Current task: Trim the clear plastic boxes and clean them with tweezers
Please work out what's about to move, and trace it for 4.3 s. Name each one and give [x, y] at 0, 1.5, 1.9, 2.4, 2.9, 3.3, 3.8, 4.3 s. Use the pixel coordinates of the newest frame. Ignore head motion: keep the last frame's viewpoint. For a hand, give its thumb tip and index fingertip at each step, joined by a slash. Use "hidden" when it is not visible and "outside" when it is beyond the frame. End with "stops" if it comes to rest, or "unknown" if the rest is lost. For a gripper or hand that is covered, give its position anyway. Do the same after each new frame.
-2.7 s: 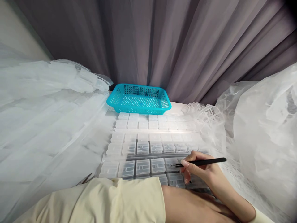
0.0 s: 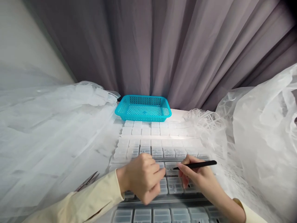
black tweezers: [195, 165] [192, 157] [189, 160] [190, 171] [181, 202] [195, 168] [194, 164] [194, 196]
left hand: [159, 179]/[162, 179] [157, 176]/[171, 174] [156, 176]/[167, 176] [157, 177]/[166, 177] [155, 177]/[164, 178] [155, 178]/[167, 177] stops
right hand: [176, 162]/[186, 173] [177, 156]/[185, 165] [174, 160]/[183, 170] [175, 165]/[186, 178] [178, 185]/[175, 197] [177, 164]/[186, 176] [178, 159]/[186, 171] [183, 179]/[186, 192]

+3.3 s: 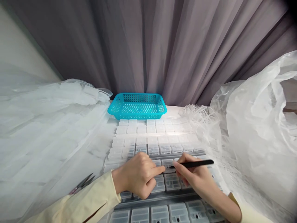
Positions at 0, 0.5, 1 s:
black tweezers: [191, 164] [190, 160] [191, 192]
right hand: [173, 162]/[183, 173] [173, 157]/[182, 168] [180, 176]/[182, 189]

